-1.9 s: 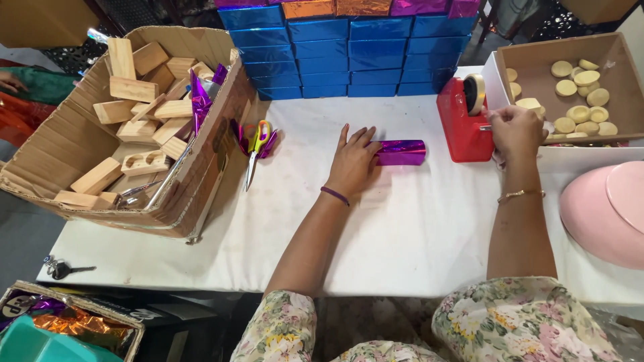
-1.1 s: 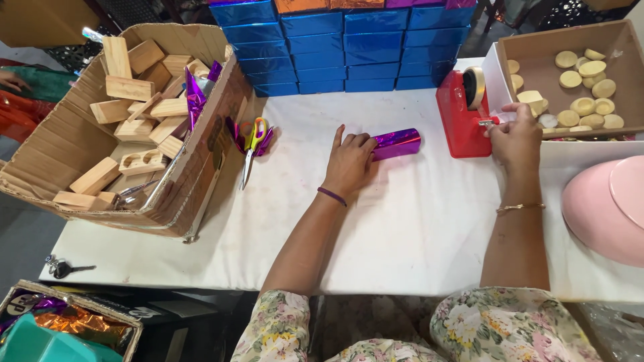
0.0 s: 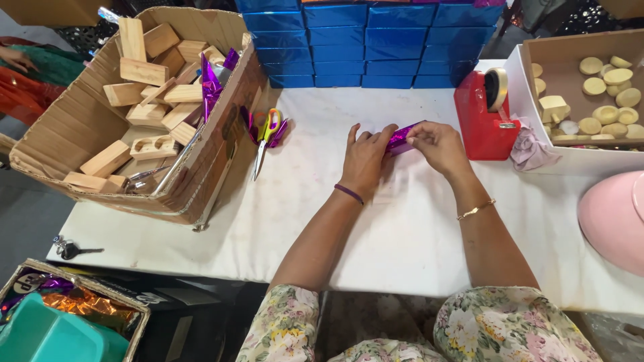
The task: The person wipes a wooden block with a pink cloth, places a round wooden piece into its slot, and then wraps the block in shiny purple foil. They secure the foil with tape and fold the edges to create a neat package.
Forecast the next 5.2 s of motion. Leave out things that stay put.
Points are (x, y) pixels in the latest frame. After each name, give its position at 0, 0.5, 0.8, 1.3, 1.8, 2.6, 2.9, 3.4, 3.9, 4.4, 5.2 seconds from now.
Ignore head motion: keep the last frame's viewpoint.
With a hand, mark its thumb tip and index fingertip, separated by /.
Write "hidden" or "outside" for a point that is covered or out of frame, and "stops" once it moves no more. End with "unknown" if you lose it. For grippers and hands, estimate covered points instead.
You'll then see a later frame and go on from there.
wooden block wrapped in purple foil: (397, 141) (398, 141) (397, 143) (397, 142) (398, 144) (399, 143) (398, 141) (401, 140) (393, 117) (407, 122) (394, 131)
left hand: (388, 154)/(396, 128) (386, 153)/(391, 147) (388, 152)/(391, 146) (387, 151)/(391, 146) (387, 153)/(391, 147) (386, 154)/(391, 148) (386, 152)/(391, 147) (392, 156)/(395, 142) (383, 136)/(373, 127) (394, 140)/(394, 118) (369, 120)/(374, 114)
right hand: (409, 140)/(410, 137) (405, 137)/(415, 114) (401, 137)/(414, 112) (402, 137)/(412, 114) (404, 142)/(414, 122) (404, 128)/(422, 136) (399, 138)/(425, 151) (396, 138)/(418, 150) (443, 119)/(447, 116) (411, 134)/(420, 107) (394, 142)/(419, 118)

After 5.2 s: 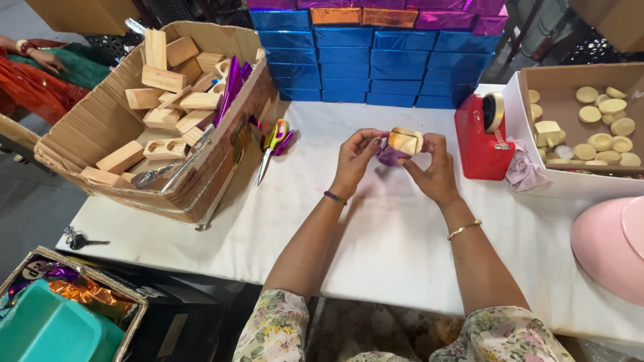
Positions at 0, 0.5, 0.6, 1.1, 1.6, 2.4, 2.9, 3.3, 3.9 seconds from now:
left hand: (375, 138)/(380, 132) (383, 144)/(381, 141) (384, 145)/(384, 141) (393, 163)/(394, 138) (392, 161)/(392, 140) (382, 148)/(390, 144) (391, 164)/(393, 149) (396, 166)/(398, 149) (391, 160)/(394, 150)
right hand: (398, 160)/(424, 138) (397, 165)/(416, 144) (396, 165)/(416, 145) (399, 163)/(408, 143) (397, 166)/(402, 140) (397, 169)/(404, 144) (398, 170)/(402, 144) (400, 170)/(405, 141) (395, 171)/(404, 148)

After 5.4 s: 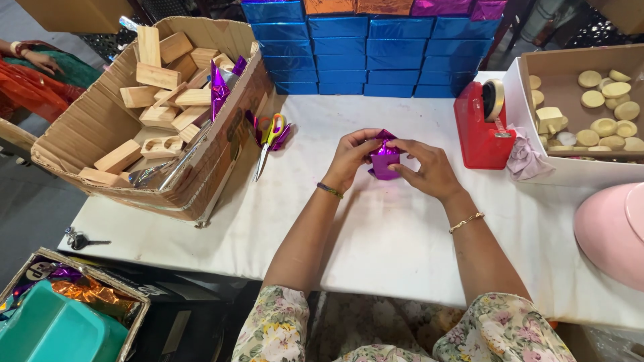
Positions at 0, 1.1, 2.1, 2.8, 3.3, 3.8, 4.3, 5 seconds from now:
wooden block wrapped in purple foil: (384, 157) (389, 159) (386, 144) (379, 143) (382, 146) (381, 146) (380, 140) (378, 138)
strip of clear tape: hidden hidden hidden hidden (506, 115) (504, 118) (503, 121) (499, 132)
left hand: (377, 140)/(383, 133) (382, 146)/(388, 141) (389, 153)/(393, 143) (388, 160)/(401, 148) (389, 167)/(405, 150) (389, 167)/(404, 150) (389, 157)/(400, 145) (388, 153)/(397, 143)
right hand: (389, 168)/(389, 141) (392, 167)/(394, 139) (420, 146)/(428, 119) (495, 127)/(505, 125) (507, 122)/(512, 124) (504, 121)/(507, 124) (510, 129)/(511, 131) (509, 144)/(524, 135)

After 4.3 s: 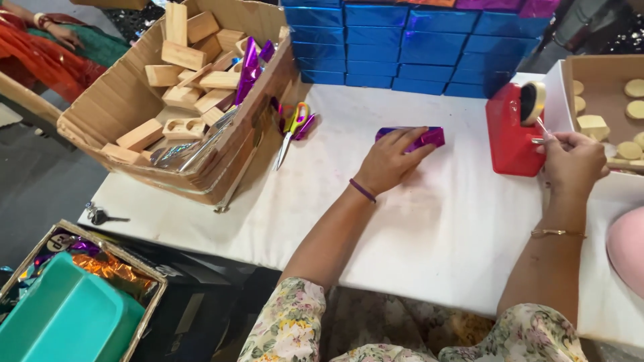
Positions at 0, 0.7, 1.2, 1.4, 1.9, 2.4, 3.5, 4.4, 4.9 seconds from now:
wooden block wrapped in purple foil: (411, 138) (409, 135) (411, 131) (413, 132) (411, 129) (415, 131) (428, 143) (435, 143) (414, 148)
strip of clear tape: (542, 127) (537, 138) (448, 136) (437, 140) (433, 139) (433, 140) (430, 139) hidden hidden
left hand: (419, 156)/(432, 144) (418, 152)/(429, 142) (415, 142)/(421, 133) (416, 145)/(424, 135) (415, 147)/(429, 137) (419, 147)/(432, 137) (423, 145)/(428, 126) (408, 149)/(408, 115) (420, 148)/(424, 134)
right hand: (550, 136)/(550, 138) (547, 152)/(565, 144) (449, 137)/(449, 134) (441, 144)/(446, 129) (439, 139)/(461, 128) (435, 139)/(458, 133) (434, 138)/(449, 145) (434, 154)/(472, 106) (413, 157)/(434, 140)

